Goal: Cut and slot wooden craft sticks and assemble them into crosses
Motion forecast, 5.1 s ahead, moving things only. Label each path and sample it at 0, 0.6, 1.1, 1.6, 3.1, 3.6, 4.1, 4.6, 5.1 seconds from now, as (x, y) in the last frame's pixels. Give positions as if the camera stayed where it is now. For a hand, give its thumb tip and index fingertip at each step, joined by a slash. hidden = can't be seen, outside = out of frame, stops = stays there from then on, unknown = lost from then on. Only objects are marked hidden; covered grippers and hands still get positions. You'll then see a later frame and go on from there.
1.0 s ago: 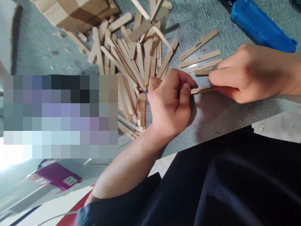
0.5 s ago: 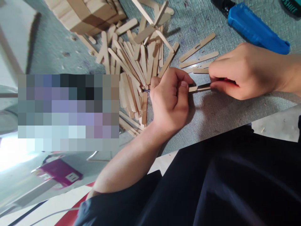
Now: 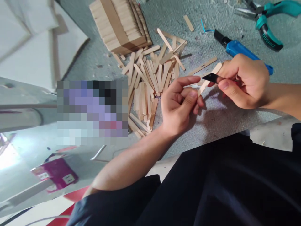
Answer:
wooden craft stick: (209, 79) (208, 80) (205, 82) (204, 83) (204, 85) (204, 87) (204, 86) (204, 88) (206, 89)
red-handled craft knife: (222, 80) (225, 86) (224, 88) (221, 89) (223, 91) (220, 94) (220, 90) (222, 96) (221, 101)
left hand: (199, 88)/(198, 83) (208, 95)/(206, 99) (208, 99)/(204, 102) (207, 98)/(204, 102) (206, 101)/(203, 103) (207, 102)/(204, 103) (207, 101)/(203, 103) (209, 101)/(203, 103) (209, 104)/(204, 104)
right hand: (218, 85)/(220, 85) (216, 91)/(218, 91) (213, 94)/(215, 90) (210, 98)/(213, 90) (214, 92)/(218, 92) (218, 96)/(219, 94) (215, 94)/(218, 93) (215, 96)/(221, 98) (220, 103)/(224, 105)

